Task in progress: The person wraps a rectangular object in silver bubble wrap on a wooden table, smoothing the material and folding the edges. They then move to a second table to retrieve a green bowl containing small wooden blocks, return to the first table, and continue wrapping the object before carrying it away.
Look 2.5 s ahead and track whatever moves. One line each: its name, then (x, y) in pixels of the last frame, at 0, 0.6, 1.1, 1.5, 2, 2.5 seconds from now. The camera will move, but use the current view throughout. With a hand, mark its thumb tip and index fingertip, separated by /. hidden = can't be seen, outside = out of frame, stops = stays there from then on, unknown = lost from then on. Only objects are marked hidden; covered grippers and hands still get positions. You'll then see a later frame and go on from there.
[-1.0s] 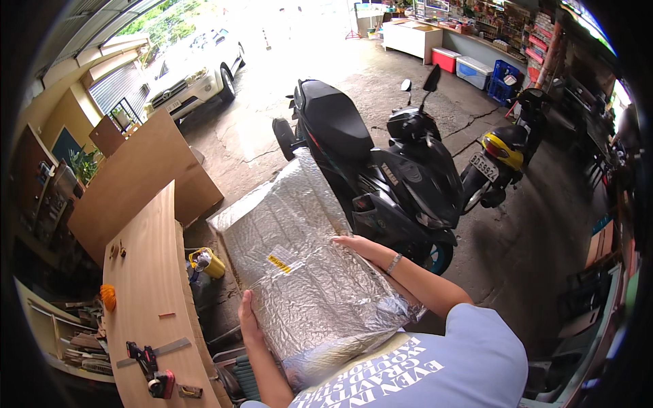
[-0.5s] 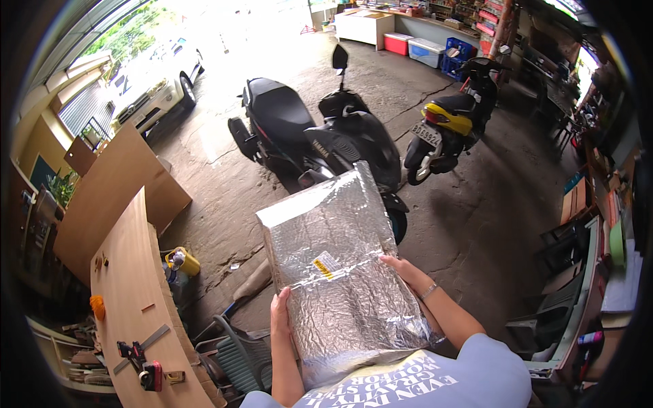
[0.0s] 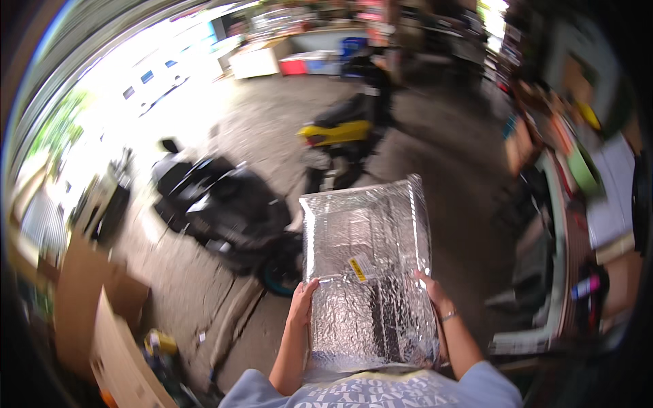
silver bubble-wrapped rectangular package: (367, 277) (468, 179) (494, 132) (498, 105) (506, 92) (524, 101)
left hand: (313, 282)/(316, 282) (433, 166)/(432, 171) (473, 113)/(471, 120) (480, 90)/(480, 95) (496, 80)/(495, 85) (520, 92)/(519, 95)
right hand: (416, 272)/(409, 274) (499, 186)/(490, 196) (516, 144)/(511, 150) (516, 112)/(512, 117) (520, 97)/(517, 104) (529, 107)/(526, 109)

